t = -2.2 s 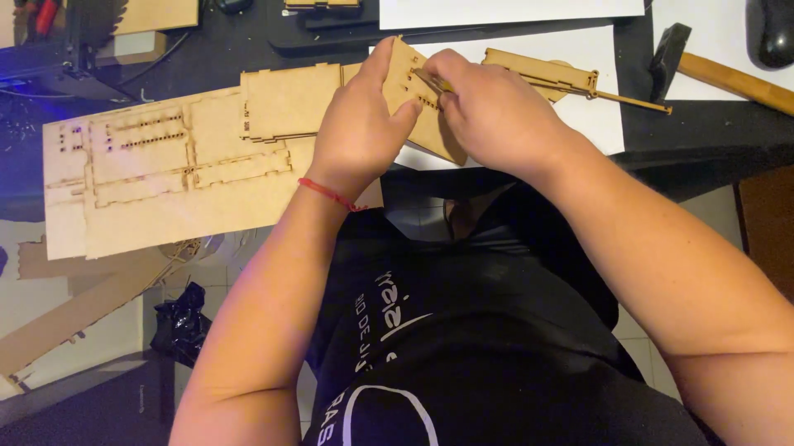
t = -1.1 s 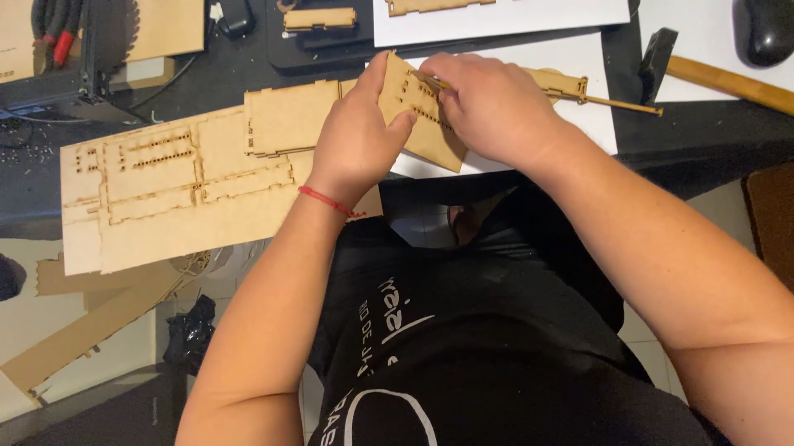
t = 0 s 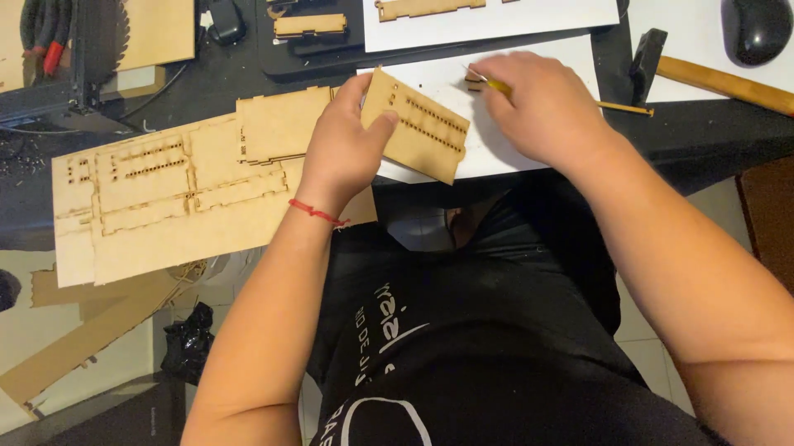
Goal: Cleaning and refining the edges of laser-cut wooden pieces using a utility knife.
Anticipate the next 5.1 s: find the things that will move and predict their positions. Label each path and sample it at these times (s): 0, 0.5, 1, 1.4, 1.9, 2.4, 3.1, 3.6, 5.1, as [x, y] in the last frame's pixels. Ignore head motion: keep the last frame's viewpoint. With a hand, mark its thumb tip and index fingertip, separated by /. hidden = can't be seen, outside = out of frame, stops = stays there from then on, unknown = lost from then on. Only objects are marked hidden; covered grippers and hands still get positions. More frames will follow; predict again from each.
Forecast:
engraved wooden panel with rows of holes: [416, 126] [418, 120] [428, 117] [445, 102] [508, 73] [627, 192] [572, 247] [564, 251] [551, 254]
yellow utility knife: [502, 88] [544, 112] [538, 119] stops
left hand: [389, 110]/[380, 75] [375, 103]/[389, 102] [383, 113]/[392, 98] [350, 88]/[345, 76] [369, 132]/[374, 111] [460, 132]/[449, 97] [407, 118]/[426, 113] [434, 132]/[439, 118] [395, 128]/[408, 144]
right hand: [493, 91]/[472, 70] [519, 121]/[494, 99] [502, 118]/[484, 81] [494, 94]/[474, 100] [557, 104]/[557, 107] [653, 232]/[648, 240] [606, 268]/[607, 269] [599, 269]/[598, 267] [586, 279]/[587, 265]

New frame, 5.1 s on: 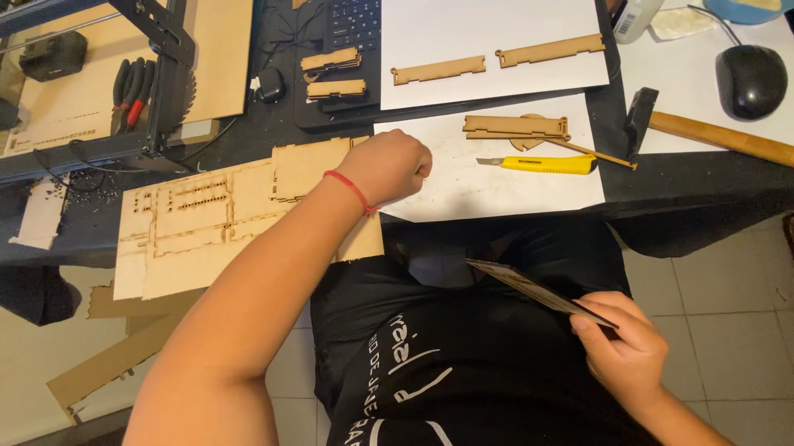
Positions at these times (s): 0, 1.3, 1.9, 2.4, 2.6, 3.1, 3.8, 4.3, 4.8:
engraved wooden panel with rows of holes: [541, 292] [544, 266] [550, 292] [552, 287] [553, 287] [547, 287] [543, 274] [528, 286] [482, 275]
left hand: [399, 173]/[410, 187] [82, 206]/[76, 200] [403, 173]/[404, 169] [380, 165]/[398, 158] [399, 158]/[397, 165] [409, 164]/[404, 171] [93, 207]/[90, 199] [59, 194]/[68, 190] [283, 280]/[332, 272]
right hand: [574, 318]/[576, 305] [549, 284]/[547, 288] [583, 316]/[586, 312] [584, 310]/[589, 308] [585, 309]/[589, 308] [579, 307]/[581, 309] [577, 295]/[577, 308] [555, 300]/[555, 306] [543, 307]/[539, 286]

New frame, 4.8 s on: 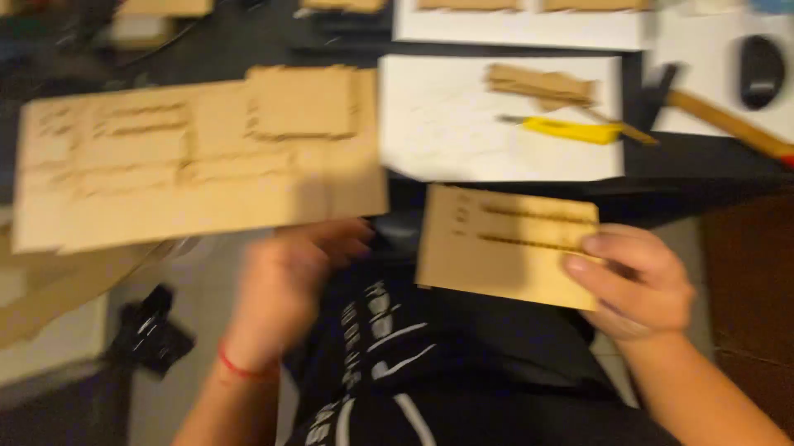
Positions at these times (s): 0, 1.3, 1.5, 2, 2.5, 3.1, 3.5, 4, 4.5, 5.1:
engraved wooden panel with rows of holes: [509, 248] [563, 250] [536, 193] [520, 145] [477, 94] [528, 158] [472, 233] [415, 305] [444, 360] [445, 338]
yellow utility knife: [564, 129] [564, 129] [564, 129] [564, 129] [564, 129] [564, 129] [564, 129] [546, 128] [521, 253] [538, 255]
left hand: [301, 245]/[348, 236] [549, 255]/[519, 218] [522, 187]/[501, 200] [505, 140]/[507, 125] [469, 102]/[464, 89] [547, 289]/[528, 141] [461, 262]/[467, 230] [374, 245]/[386, 256] [417, 275]/[432, 302] [433, 242]/[439, 275]
right hand: [578, 285]/[573, 263] [506, 238]/[478, 241] [519, 225]/[478, 244] [640, 144]/[586, 81] [554, 200]/[530, 145] [551, 187]/[538, 183] [489, 236]/[479, 217] [543, 136]/[539, 114] [523, 252]/[511, 246] [484, 266]/[468, 288]

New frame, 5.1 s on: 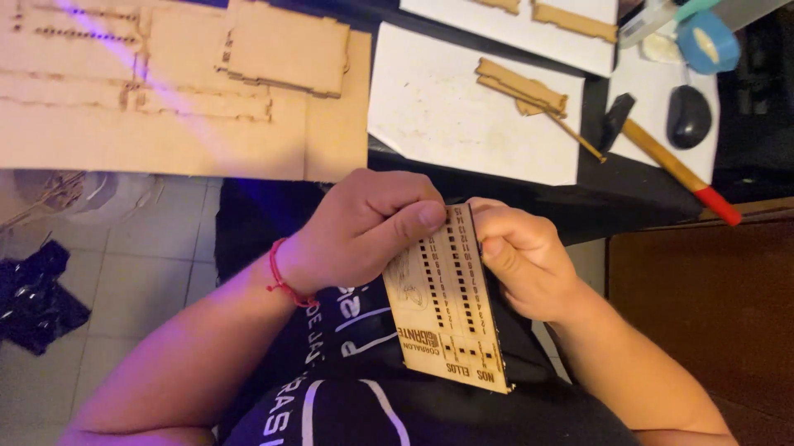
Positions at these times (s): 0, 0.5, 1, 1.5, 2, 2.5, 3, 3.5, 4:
engraved wooden panel with rows of holes: [444, 297] [499, 231] [516, 213] [511, 204] [510, 206] [512, 202] [498, 197] [484, 203] [482, 153]
yellow utility knife: [545, 236] [612, 238] [637, 217] [626, 267] [628, 274] [635, 276] [646, 261] [672, 257] [695, 232]
left hand: [448, 197]/[441, 236] [518, 130]/[477, 166] [531, 95]/[472, 136] [525, 88]/[458, 131] [522, 86]/[455, 129] [526, 82]/[458, 128] [512, 110]/[468, 135] [517, 147]/[450, 154] [471, 62]/[433, 108]
right hand: [484, 233]/[460, 256] [553, 228]/[518, 228] [564, 212]/[528, 206] [564, 254]/[524, 253] [568, 258]/[530, 258] [565, 257]/[527, 261] [614, 285]/[525, 238] [553, 251]/[527, 205] [587, 214]/[572, 186]

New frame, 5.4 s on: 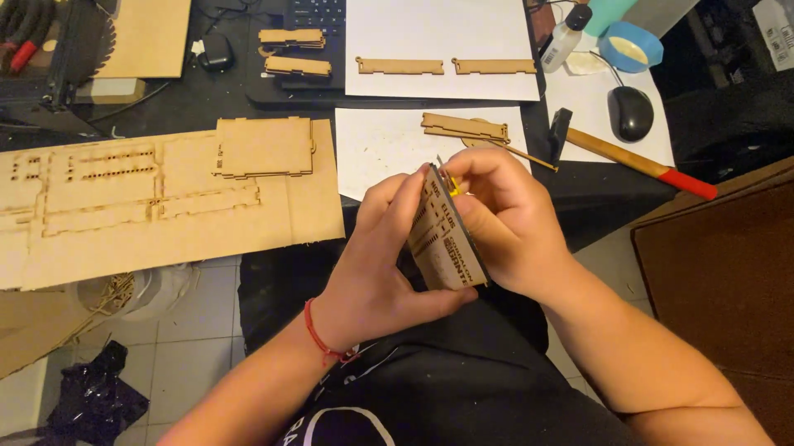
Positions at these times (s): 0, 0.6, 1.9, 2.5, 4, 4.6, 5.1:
engraved wooden panel with rows of holes: [443, 233] [442, 241] [436, 245] [436, 248] [452, 253] [460, 263] [455, 264]
yellow utility knife: [455, 188] [451, 188] [456, 187] [453, 186] [498, 224] [506, 234] [495, 227]
left hand: [471, 301]/[424, 174] [464, 306]/[425, 183] [440, 291]/[420, 190] [439, 287]/[423, 192] [418, 227]/[467, 214] [406, 234]/[471, 219] [400, 240]/[463, 216]
right hand: [457, 199]/[451, 171] [452, 200]/[445, 176] [453, 195]/[446, 179] [450, 195]/[446, 179] [508, 249]/[472, 216] [519, 248]/[478, 218] [505, 258]/[469, 209]

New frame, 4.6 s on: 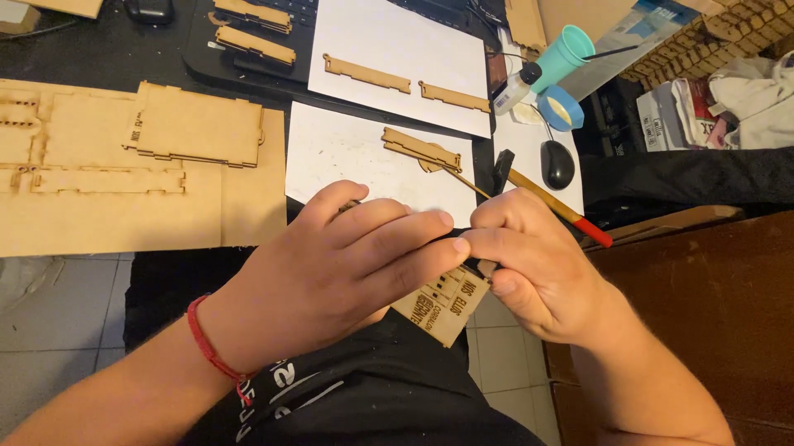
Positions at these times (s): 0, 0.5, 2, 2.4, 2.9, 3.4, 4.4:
engraved wooden panel with rows of holes: [434, 290] [429, 290] [442, 300] [434, 283] [433, 266] [434, 267] [412, 259]
yellow utility knife: [488, 265] [479, 257] [496, 271] [535, 269] [504, 253] [501, 261] [487, 258]
left hand: [375, 252]/[454, 246] [367, 257]/[448, 242] [374, 264]/[465, 250] [366, 252]/[454, 237] [409, 247]/[446, 221] [402, 252]/[445, 220] [378, 280]/[424, 204]
right hand: [506, 282]/[454, 245] [496, 291]/[445, 234] [512, 300]/[457, 244] [487, 275]/[480, 244] [463, 270]/[486, 252] [467, 262]/[483, 261] [449, 249]/[453, 247]

